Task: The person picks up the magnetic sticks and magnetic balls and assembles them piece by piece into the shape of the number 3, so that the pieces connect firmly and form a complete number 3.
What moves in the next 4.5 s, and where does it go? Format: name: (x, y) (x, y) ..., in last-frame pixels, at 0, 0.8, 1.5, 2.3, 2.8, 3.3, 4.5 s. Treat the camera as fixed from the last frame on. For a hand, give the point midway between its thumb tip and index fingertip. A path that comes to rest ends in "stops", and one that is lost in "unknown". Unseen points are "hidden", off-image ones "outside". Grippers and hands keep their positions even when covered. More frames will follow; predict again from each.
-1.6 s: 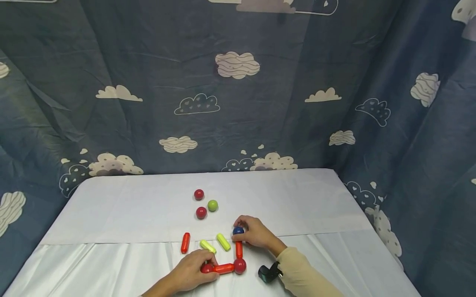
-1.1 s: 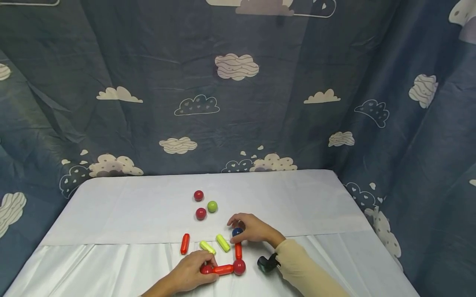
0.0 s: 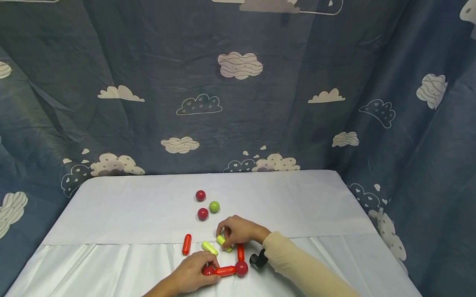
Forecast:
yellow-green magnetic stick: (224, 243) (228, 219) (239, 217) (238, 220) stops
right hand: (227, 242) (232, 214) (244, 212) (241, 215) (240, 215) (234, 206) (219, 207)

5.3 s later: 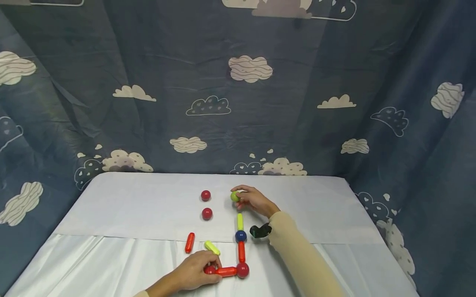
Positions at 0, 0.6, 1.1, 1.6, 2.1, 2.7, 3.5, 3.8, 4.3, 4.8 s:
green magnetic ball: (235, 196) (241, 203) (239, 206) stops
right hand: (241, 192) (245, 200) (245, 202) (245, 204) (245, 205) (245, 205) (227, 220) (224, 228) (224, 228) (238, 219)

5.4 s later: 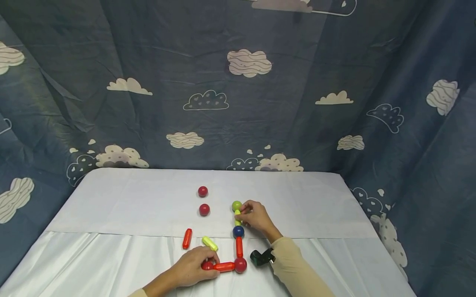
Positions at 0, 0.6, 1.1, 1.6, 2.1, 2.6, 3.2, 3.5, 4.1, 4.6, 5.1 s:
yellow-green magnetic stick: (210, 244) (210, 244) (210, 244) (210, 244) (211, 243) (216, 218) (221, 201) (223, 205) stops
left hand: (227, 268) (227, 268) (221, 254) (217, 241) (216, 242) (222, 220) (227, 203) (228, 206) (229, 207) (220, 203) (216, 209)

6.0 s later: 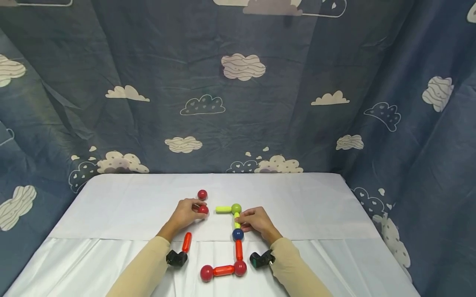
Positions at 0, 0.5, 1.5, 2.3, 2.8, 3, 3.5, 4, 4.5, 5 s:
red magnetic stick: (187, 243) (187, 243) (187, 243) (187, 240) (192, 238) (196, 233) (210, 233) (218, 235) (223, 234) (224, 235)
left hand: (214, 210) (219, 209) (205, 225) (197, 240) (204, 237) (208, 235) (222, 233) (229, 234) (233, 235) (224, 224)

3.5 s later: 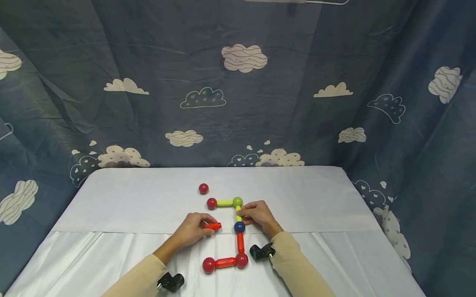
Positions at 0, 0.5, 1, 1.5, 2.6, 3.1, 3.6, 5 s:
red magnetic stick: (212, 227) (220, 228) (225, 228) stops
red magnetic ball: (203, 189) (203, 189) (203, 189) (203, 189) (203, 189) (200, 189) (193, 194) (206, 228)
left hand: (223, 227) (230, 228) (235, 229) (225, 218) (212, 189) (210, 191) (204, 195) (217, 229)

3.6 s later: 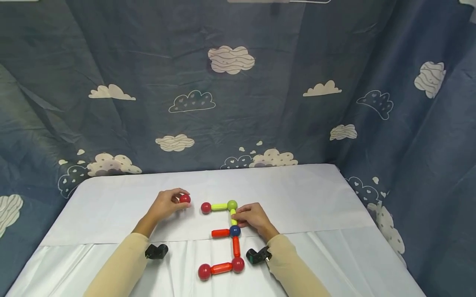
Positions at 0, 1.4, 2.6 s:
red magnetic ball: (185, 199) (200, 233) (205, 234)
left hand: (197, 199) (211, 233) (211, 254)

